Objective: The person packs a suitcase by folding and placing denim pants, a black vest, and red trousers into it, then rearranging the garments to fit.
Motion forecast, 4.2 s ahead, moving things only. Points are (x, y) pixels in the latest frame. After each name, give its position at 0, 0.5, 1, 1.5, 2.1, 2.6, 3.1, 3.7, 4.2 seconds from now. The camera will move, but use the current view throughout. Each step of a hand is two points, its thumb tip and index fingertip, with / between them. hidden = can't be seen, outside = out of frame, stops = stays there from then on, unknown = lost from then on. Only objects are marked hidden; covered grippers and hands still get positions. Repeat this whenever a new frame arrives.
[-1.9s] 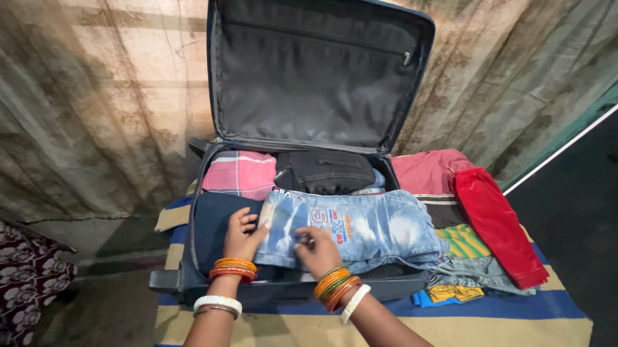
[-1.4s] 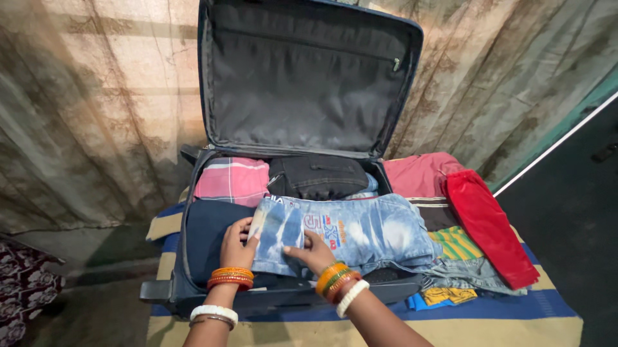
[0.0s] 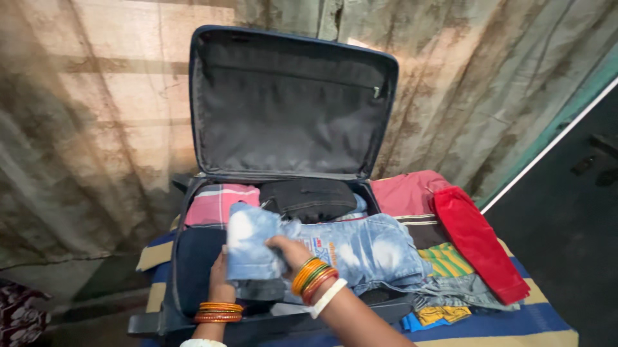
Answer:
light blue denim pants: (328, 253) (362, 252) (357, 251) (359, 251) (362, 249) (353, 253) (357, 249) (382, 206) (352, 242)
left hand: (225, 248)/(238, 250) (354, 256)/(346, 227) (347, 272)/(333, 248) (336, 265)/(334, 249) (322, 257)/(301, 233) (314, 254)/(284, 238) (352, 233)/(350, 232) (302, 215)/(323, 209) (298, 255)/(307, 252)
right hand: (267, 240)/(263, 245) (414, 235)/(425, 225) (376, 269)/(379, 240) (381, 269)/(384, 244) (382, 265)/(384, 246) (377, 267)/(376, 246) (391, 250)/(417, 205) (431, 221)/(422, 205) (400, 259)/(405, 241)

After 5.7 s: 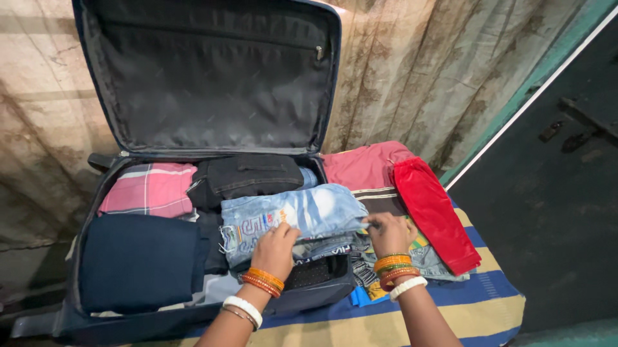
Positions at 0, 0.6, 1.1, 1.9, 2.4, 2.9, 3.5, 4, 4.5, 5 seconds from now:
light blue denim pants: (295, 224) (294, 225) (293, 213) (243, 225) (305, 237) (268, 216) (253, 227) (249, 229) (254, 234) (250, 235)
left hand: (289, 244)/(298, 235) (283, 267)/(280, 259) (295, 247)/(274, 224) (177, 223)/(179, 232) (228, 234)/(210, 234) (187, 203)/(213, 200) (202, 215)/(169, 197) (218, 210)/(199, 196) (206, 217)/(177, 194) (207, 228)/(173, 204)
right hand: (370, 229)/(365, 222) (365, 246)/(363, 250) (272, 233)/(286, 208) (324, 228)/(323, 234) (426, 185)/(423, 181) (271, 225)/(272, 197) (289, 274)/(290, 253) (297, 252)/(309, 237) (308, 250)/(328, 236) (298, 240)/(293, 242)

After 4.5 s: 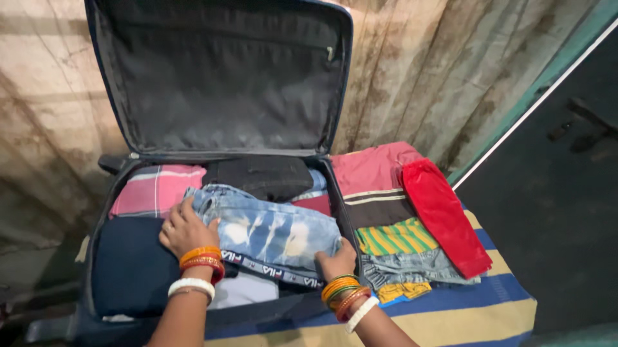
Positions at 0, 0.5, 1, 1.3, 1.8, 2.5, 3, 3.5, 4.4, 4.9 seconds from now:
light blue denim pants: (266, 236) (262, 237) (329, 198) (383, 191) (390, 219) (382, 218) (384, 201) (365, 222) (377, 210) (376, 210)
left hand: (218, 219)/(190, 197) (219, 230)/(186, 206) (264, 236)/(301, 226) (319, 175)/(335, 166) (380, 226)/(363, 232) (360, 228)/(353, 239) (361, 195)/(354, 203) (359, 227)/(334, 218) (353, 192)/(331, 169) (345, 184)/(333, 166)
right hand: (319, 251)/(338, 238) (309, 242)/(304, 243) (360, 193)/(335, 183) (448, 209)/(424, 185) (407, 268)/(403, 268) (406, 252)/(404, 254) (403, 212)/(396, 206) (385, 275)/(381, 273) (370, 245)/(374, 226) (374, 247)/(376, 229)

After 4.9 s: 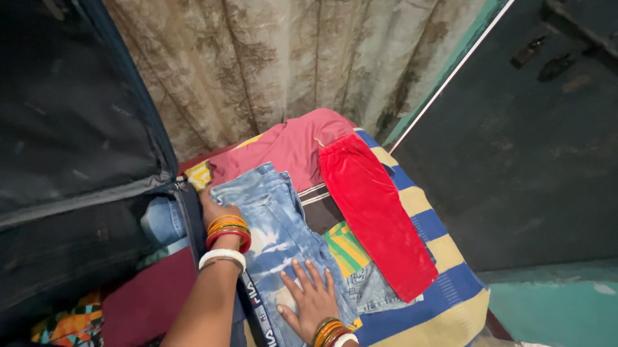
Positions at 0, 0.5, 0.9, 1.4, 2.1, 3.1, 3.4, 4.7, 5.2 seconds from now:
light blue denim pants: (275, 251) (279, 248) (280, 247) (262, 261) outside stops
left hand: (239, 203)/(215, 179) (292, 224)/(260, 194) (292, 228)/(260, 199) (287, 285)/(281, 250) outside outside outside outside outside
right hand: (279, 307)/(284, 273) (282, 304)/(288, 271) (274, 307)/(282, 275) (279, 327)/(287, 292) outside outside outside outside outside

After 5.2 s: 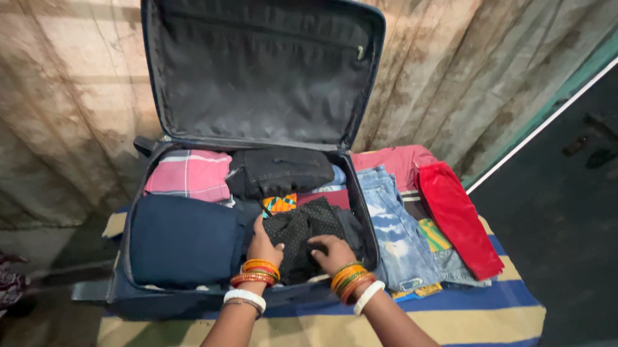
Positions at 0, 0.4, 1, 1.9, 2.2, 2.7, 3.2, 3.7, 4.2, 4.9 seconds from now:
black dotted vest: (307, 236) (307, 233) (303, 232) (279, 232) (279, 231) (279, 229) (285, 223) (277, 211) (278, 218) (293, 228)
left hand: (282, 246)/(258, 215) (274, 234)/(275, 211) (295, 255)/(287, 218) (251, 244)/(251, 218) (263, 263)/(263, 231) (262, 214)/(265, 209) (218, 173)/(218, 170) (229, 194)/(192, 181) (226, 204)/(206, 206) (270, 211)/(242, 188)
right hand: (313, 254)/(310, 242) (312, 257)/(317, 240) (299, 248)/(296, 239) (298, 264)/(296, 249) (298, 266)/(298, 248) (309, 258)/(308, 228) (342, 188)/(342, 184) (321, 214)/(346, 201) (333, 206)/(326, 213) (337, 230)/(341, 212)

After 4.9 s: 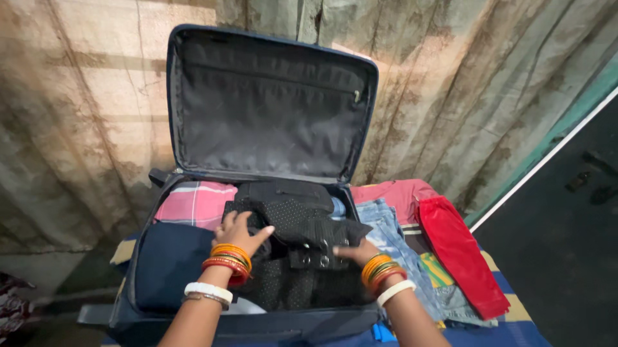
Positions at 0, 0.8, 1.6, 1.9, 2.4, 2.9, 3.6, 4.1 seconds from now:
black dotted vest: (295, 249) (279, 242) (299, 221) (337, 215) (339, 218) (319, 213) (275, 227) (255, 258)
left hand: (273, 231)/(248, 210) (250, 239)/(217, 217) (242, 178)/(253, 172) (294, 127)/(301, 134) (338, 104)/(348, 90) (328, 147)/(318, 132) (201, 158)/(201, 164) (236, 235)/(233, 221)
right hand: (337, 252)/(341, 234) (284, 228)/(288, 191) (347, 178)/(337, 167) (384, 150)/(368, 143) (348, 146)/(344, 135) (322, 202)/(338, 153) (322, 224)/(323, 210) (304, 269)/(306, 251)

